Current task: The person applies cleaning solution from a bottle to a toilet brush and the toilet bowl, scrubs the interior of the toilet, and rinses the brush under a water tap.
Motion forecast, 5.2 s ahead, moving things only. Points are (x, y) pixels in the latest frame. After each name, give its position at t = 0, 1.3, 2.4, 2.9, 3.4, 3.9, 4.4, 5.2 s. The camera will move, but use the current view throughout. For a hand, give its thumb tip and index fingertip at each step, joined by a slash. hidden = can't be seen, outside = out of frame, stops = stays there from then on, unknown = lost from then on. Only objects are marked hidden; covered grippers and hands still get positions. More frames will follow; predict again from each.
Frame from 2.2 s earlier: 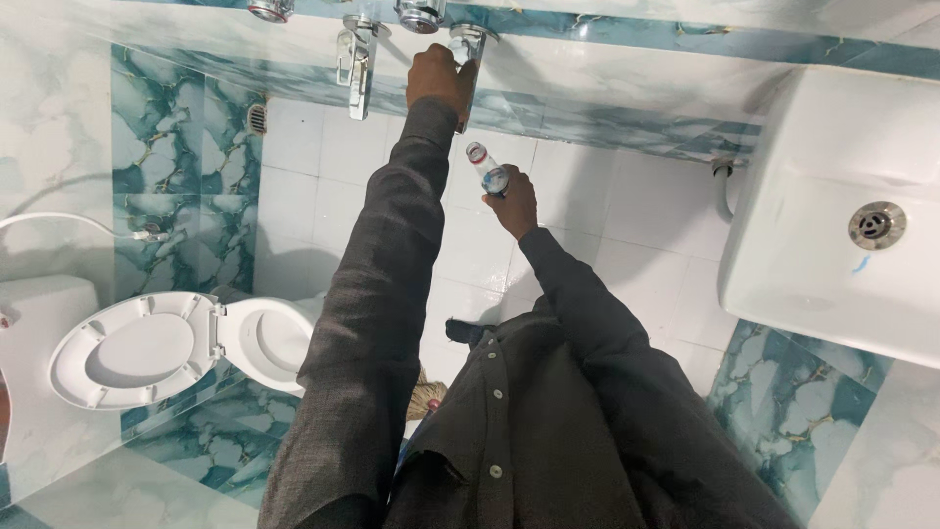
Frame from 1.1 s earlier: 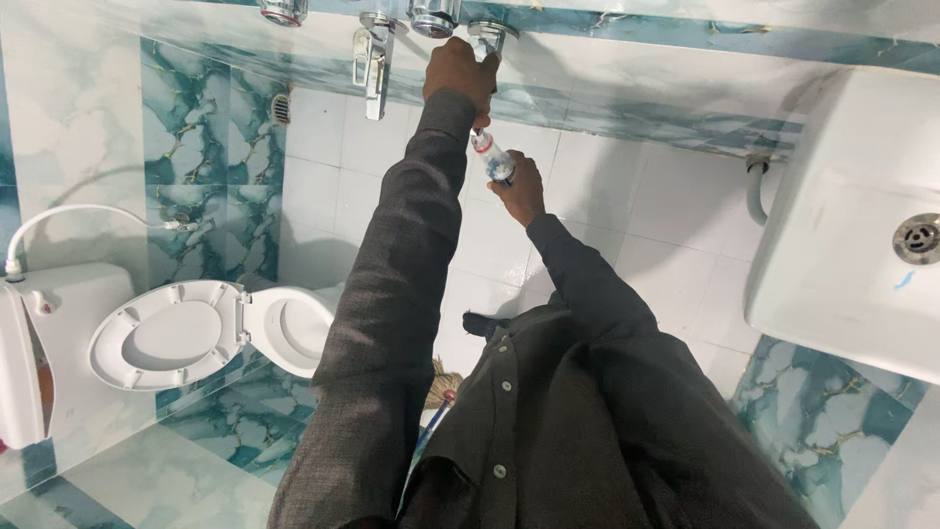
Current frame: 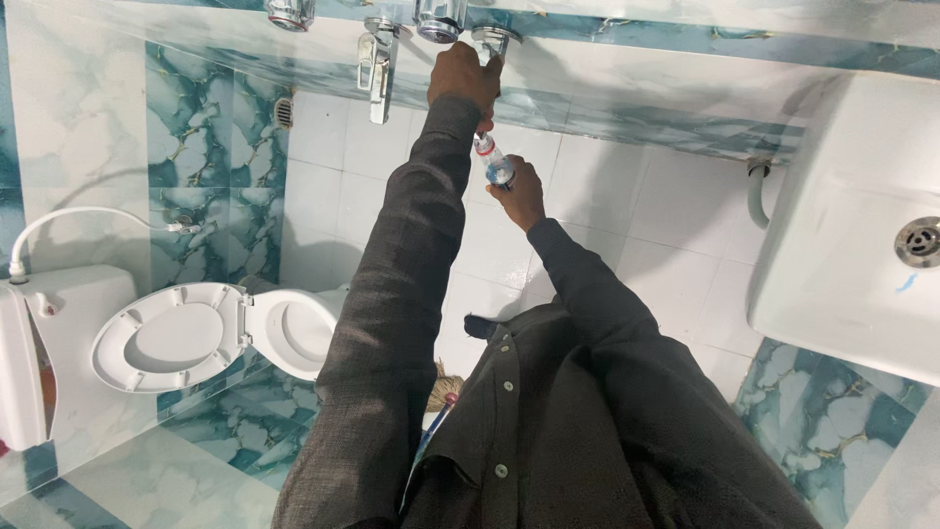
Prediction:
small clear plastic bottle with red neck ring: (493, 162) (494, 162) (494, 159) (506, 167) (537, 222) (422, 310) (351, 379) (260, 512)
left hand: (499, 56)/(478, 76) (498, 55)/(474, 74) (499, 55)/(473, 68) (491, 75)/(474, 70) (436, 368)/(426, 366) (433, 372)/(408, 367) (376, 379)/(348, 371) (262, 497)/(257, 506)
right hand: (488, 189)/(508, 159) (486, 187)/(506, 158) (486, 184)/(504, 156) (496, 194)/(511, 164) (525, 250)/(530, 228) (428, 335)/(421, 312) (349, 408)/(336, 385) (190, 387)/(176, 377)

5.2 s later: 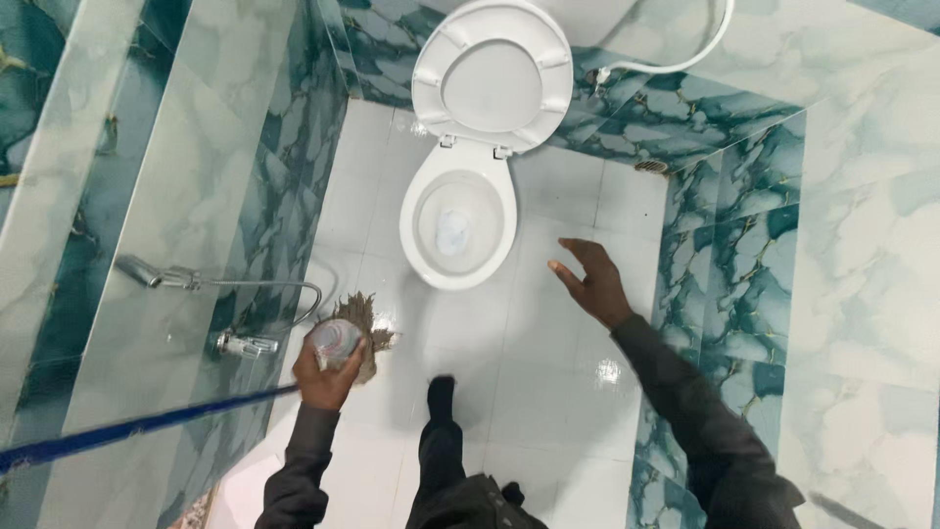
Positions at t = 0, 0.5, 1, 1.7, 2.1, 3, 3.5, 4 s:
small clear plastic bottle with red neck ring: (335, 342) (338, 369) (340, 390) (446, 327) (482, 304) (500, 254) (495, 255) (484, 222)
dark red toilet brush: hidden outside (581, 74) (517, 286) (538, 287) (545, 234) (539, 232) (520, 205)
left hand: (365, 348)/(339, 329) (345, 348)/(325, 341) (366, 376)/(347, 370) (460, 343)/(442, 325) (489, 325)/(473, 313) (499, 278)/(482, 267) (496, 276)/(480, 265) (488, 250)/(470, 240)
right hand: (553, 268)/(564, 243) outside outside (533, 364)/(544, 379) (536, 354)/(546, 369) (539, 298)/(546, 317) (522, 301)/(526, 319) (497, 254)/(501, 272)

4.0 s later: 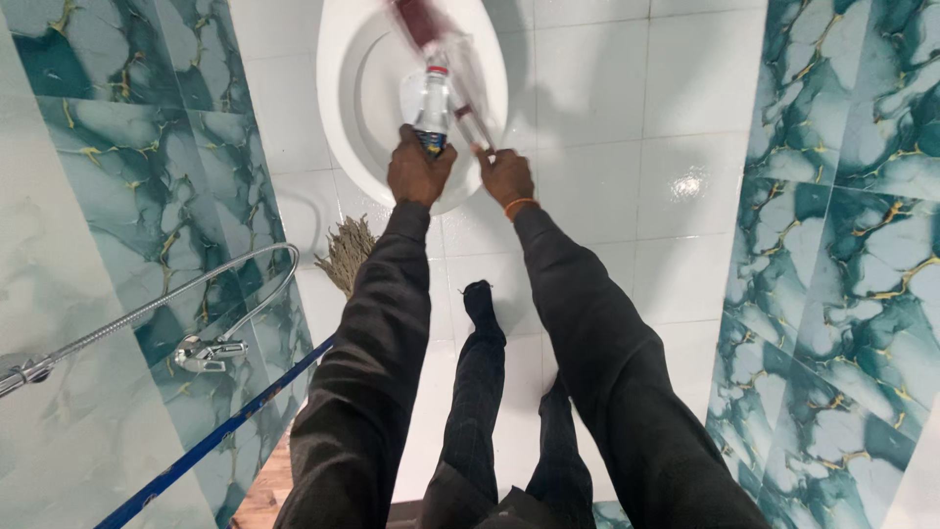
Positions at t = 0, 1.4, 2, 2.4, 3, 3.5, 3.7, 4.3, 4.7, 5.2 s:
small clear plastic bottle with red neck ring: (433, 104) (332, 163) (365, 217) (428, 239) (422, 245) (441, 257) (438, 280) (424, 303) (406, 323) (416, 326)
dark red toilet brush: (452, 79) (397, 149) (438, 230) (465, 242) (489, 243) (537, 178) (503, 213) (494, 161) (518, 126) (530, 140)
left hand: (453, 152)/(421, 142) (356, 193)/(325, 193) (385, 239)/(356, 236) (437, 265)/(411, 254) (436, 274)/(408, 264) (457, 286)/(427, 272) (460, 302)/(431, 286) (446, 324)/(416, 308) (428, 344)/(399, 328) (438, 345)/(409, 328)
right hand: (477, 144)/(494, 165) (458, 194)/(488, 199) (494, 278)/(520, 284) (510, 305)/(527, 316) (525, 311)/(541, 325) (575, 244)/(596, 257) (570, 245)/(602, 246) (543, 172)/(570, 164) (572, 184)/(601, 189) (570, 215)/(593, 224)

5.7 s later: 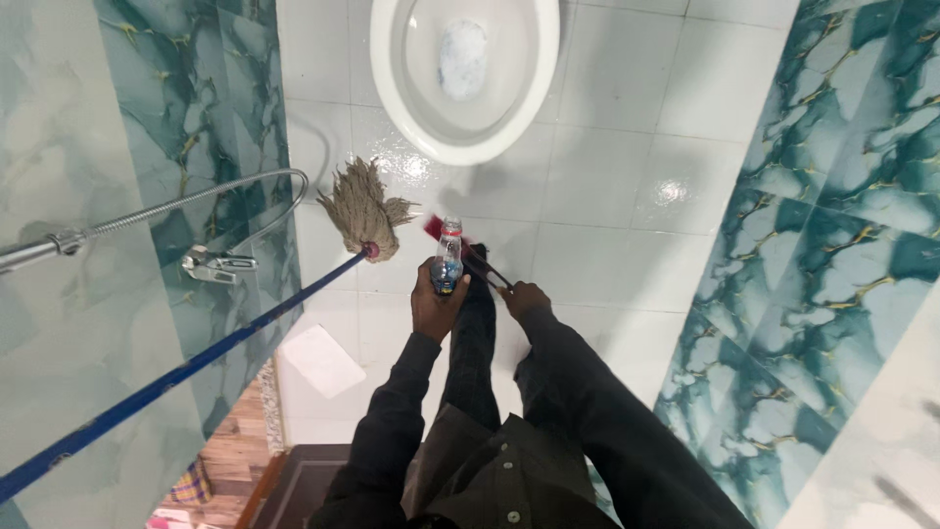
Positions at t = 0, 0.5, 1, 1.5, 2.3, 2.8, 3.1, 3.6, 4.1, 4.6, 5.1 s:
small clear plastic bottle with red neck ring: (448, 257) (431, 272) (429, 278) (414, 272) (408, 281) (371, 282) (390, 286) (390, 299) (439, 318) (684, 528) outside
dark red toilet brush: (474, 260) (452, 194) (469, 159) (522, 21) outside hidden hidden hidden hidden hidden hidden
left hand: (467, 278)/(440, 260) (454, 289)/(427, 273) (452, 294)/(423, 277) (438, 288)/(410, 274) (433, 298)/(404, 281) (398, 296)/(370, 286) (413, 298)/(385, 289) (415, 303)/(381, 294) (464, 341)/(429, 314) outside/(670, 509) outside
right hand: (502, 286)/(518, 293) (498, 268)/(518, 272) (516, 228)/(535, 225) (542, 85)/(557, 93) (720, 145)/(734, 143) unknown

